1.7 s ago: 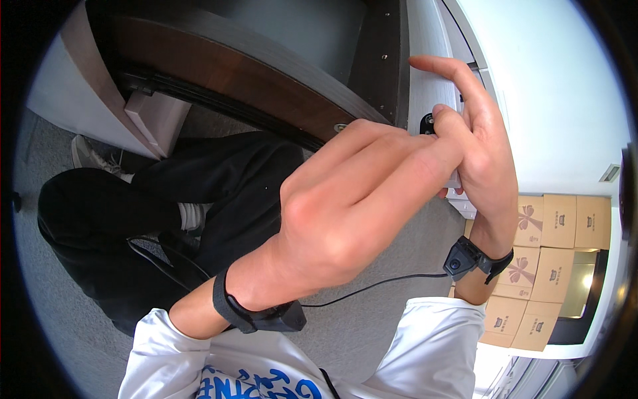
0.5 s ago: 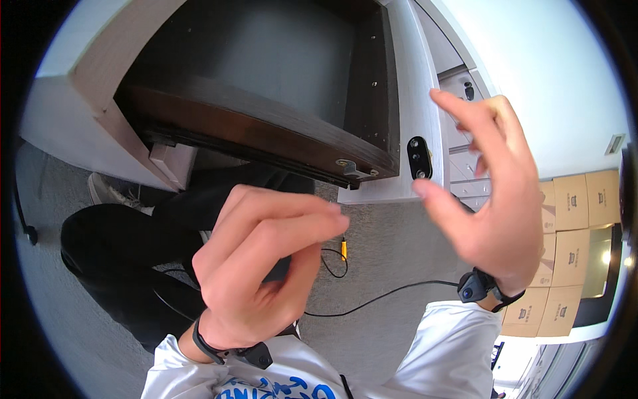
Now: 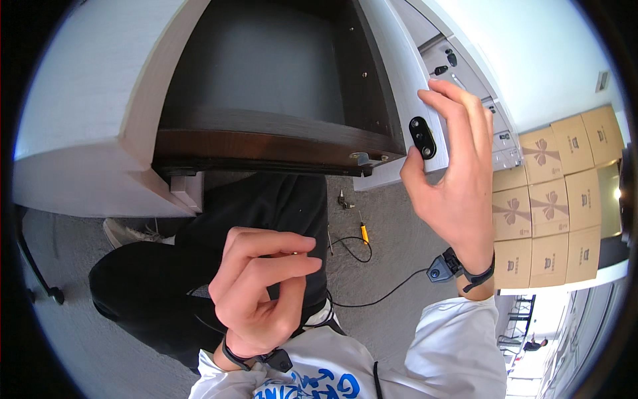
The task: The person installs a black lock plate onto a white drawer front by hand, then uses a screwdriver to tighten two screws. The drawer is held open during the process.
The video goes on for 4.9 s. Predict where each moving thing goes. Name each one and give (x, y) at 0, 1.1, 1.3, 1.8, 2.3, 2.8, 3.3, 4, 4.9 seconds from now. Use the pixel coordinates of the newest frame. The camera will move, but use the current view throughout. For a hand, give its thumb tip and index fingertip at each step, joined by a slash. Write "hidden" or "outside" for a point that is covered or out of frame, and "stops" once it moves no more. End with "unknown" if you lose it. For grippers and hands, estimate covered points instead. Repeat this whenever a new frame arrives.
left hand: (291, 263)/(308, 259) (245, 260)/(251, 268) (244, 258)/(250, 268) (234, 252)/(238, 263) (241, 251)/(245, 263) (385, 169)/(409, 160) (437, 149)/(456, 109) (404, 144)/(430, 103) (408, 150)/(429, 121)
right hand: (423, 150)/(428, 100) (424, 141)/(443, 135) (425, 142)/(444, 135) (423, 142)/(444, 137) (423, 143)/(435, 137) (422, 143)/(438, 137) (418, 146)/(441, 137) (411, 142)/(438, 135) (407, 142)/(437, 140)

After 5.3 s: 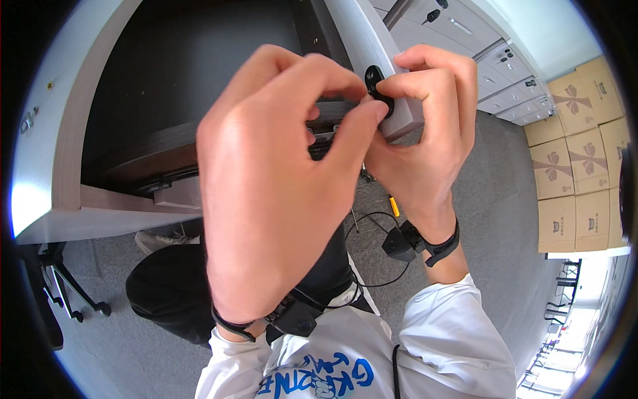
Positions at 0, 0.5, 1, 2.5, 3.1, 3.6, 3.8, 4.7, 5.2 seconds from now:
left hand: (344, 112)/(346, 91) (352, 111)/(352, 97) (343, 113)/(338, 105) (345, 114)/(345, 103) (348, 111)/(348, 97) (352, 115)/(347, 106) (352, 109)/(348, 99) (356, 113)/(355, 102) (358, 110)/(355, 98)
right hand: (366, 101)/(386, 92) (366, 102)/(385, 90) (368, 102)/(383, 92) (369, 107)/(381, 86) (368, 106)/(383, 87) (371, 105)/(381, 88) (370, 102)/(384, 88) (374, 102)/(388, 97) (405, 132)/(392, 92)

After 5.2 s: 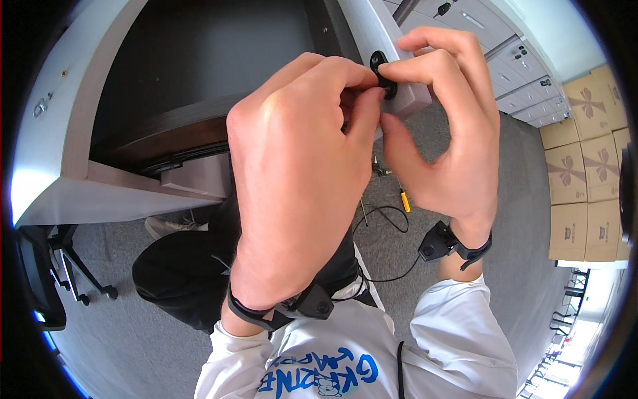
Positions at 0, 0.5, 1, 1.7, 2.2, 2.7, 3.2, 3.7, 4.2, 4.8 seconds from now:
large black and yellow screwdriver: hidden hidden hidden (374, 163) (374, 163) (374, 163) (374, 163) (374, 163) (374, 163) (368, 182)
left hand: (355, 95)/(352, 82) (359, 99)/(359, 86) (361, 98)/(367, 83) (358, 108)/(361, 76) (356, 98)/(358, 89) (353, 101)/(352, 90) (349, 106)/(352, 94) (351, 95)/(352, 87) (241, 173)/(249, 152) (328, 242)/(336, 231)
right hand: (405, 117)/(388, 75) (422, 124)/(396, 58) (422, 151)/(389, 55) (413, 150)/(386, 53) (410, 149)/(384, 51) (405, 152)/(381, 54) (410, 145)/(388, 50) (407, 141)/(387, 49) (407, 134)/(408, 127) (370, 187)/(379, 184)

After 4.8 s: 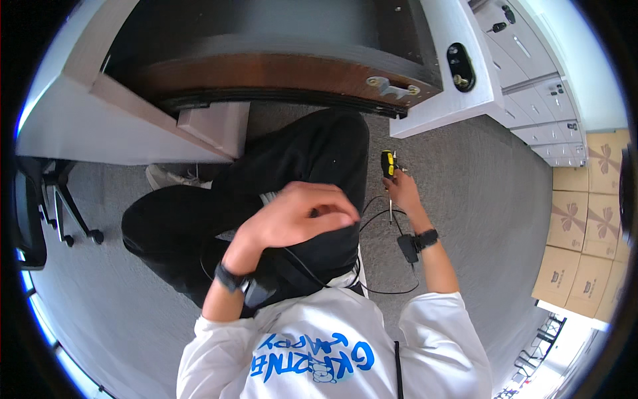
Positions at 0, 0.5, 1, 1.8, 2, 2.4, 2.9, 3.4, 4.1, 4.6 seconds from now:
dark wooden drawer with white front: (299, 40) (299, 40) (299, 40) (299, 40) (299, 40) (299, 40) (297, 27) (305, 28) (323, 24) (323, 24)
large black and yellow screwdriver: (389, 174) (397, 190) (401, 187) (297, 230) (247, 180) (257, 157) (236, 157) (216, 200) (246, 187) (242, 185)
left hand: (342, 225)/(351, 215) (354, 213)/(370, 192) (267, 240)/(247, 235) (218, 291)/(215, 223) (125, 273)/(150, 181) (133, 217)/(170, 154) (123, 214)/(153, 156) (132, 231)/(139, 175) (142, 223)/(151, 159) (144, 226)/(153, 160)
right hand: (384, 180)/(393, 179) (397, 197)/(406, 197) (403, 194)/(414, 194) (449, 260)/(471, 201) (547, 169)/(536, 110) (465, 141)/(486, 38) (445, 123)/(482, 38) (434, 143)/(483, 44) (439, 141)/(484, 42) (432, 133)/(480, 43)

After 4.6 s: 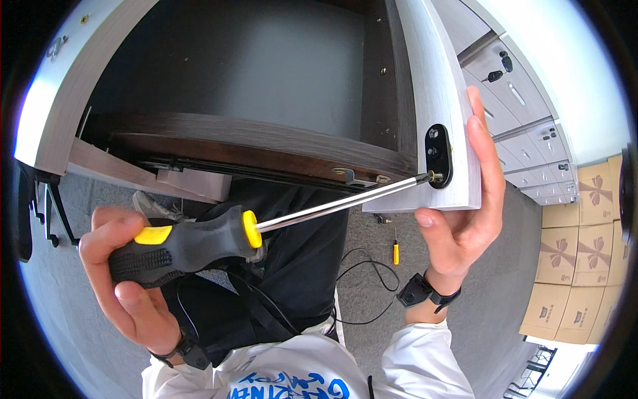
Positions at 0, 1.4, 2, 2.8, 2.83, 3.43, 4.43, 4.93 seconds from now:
black oval lock plate: (439, 157) (439, 157) (439, 157) (439, 157) (439, 157) (439, 157) (439, 157) (464, 162)
small brass screw: (436, 178) (435, 171) (440, 174) (445, 175) (445, 175) (448, 172) (452, 173) (469, 184)
large black and yellow screwdriver: (219, 236) (223, 153) (227, 120) (234, 117) (235, 116) (238, 121) (254, 129) (286, 139)
left hand: (122, 290)/(131, 220) (87, 166)/(107, 101) (89, 151)/(98, 97) (80, 138)/(103, 82) (85, 137)/(107, 88) (101, 129)/(128, 87) (99, 136)/(135, 162) (127, 120)/(151, 109)
right hand: (400, 220)/(468, 116) (407, 200)/(467, 117) (411, 204)/(476, 118) (422, 207)/(487, 118) (422, 207)/(486, 119) (427, 207)/(491, 119) (509, 220)/(469, 117) (458, 113)/(466, 132)

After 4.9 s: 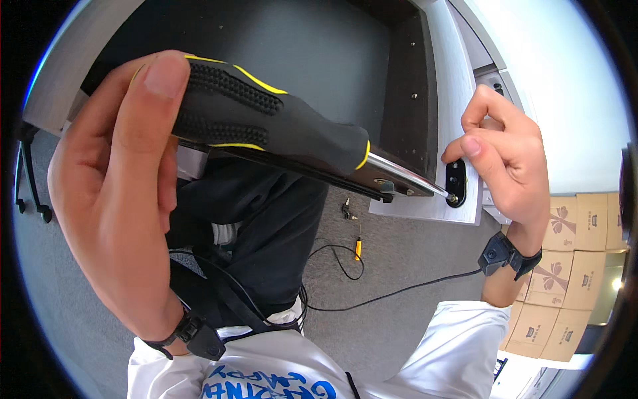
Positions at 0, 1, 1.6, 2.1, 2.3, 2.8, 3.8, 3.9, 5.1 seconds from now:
large black and yellow screwdriver: (314, 135) (306, 148) (290, 142) (290, 144) (284, 150) (272, 148) (295, 143) (291, 149) (319, 157)
left hand: (151, 77)/(165, 71) (142, 115)/(149, 72) (123, 120)/(134, 82) (152, 109)/(146, 76) (149, 114)/(145, 79) (137, 139)/(139, 73) (131, 113)/(178, 34) (125, 108)/(179, 36) (203, 137)/outside
right hand: (460, 141)/(460, 156) (464, 145)/(459, 155) (472, 149)/(455, 159) (447, 218)/(454, 173) (443, 210)/(450, 171) (438, 211)/(454, 176) (439, 209)/(454, 177) (439, 209)/(454, 177) (444, 207)/(454, 179)

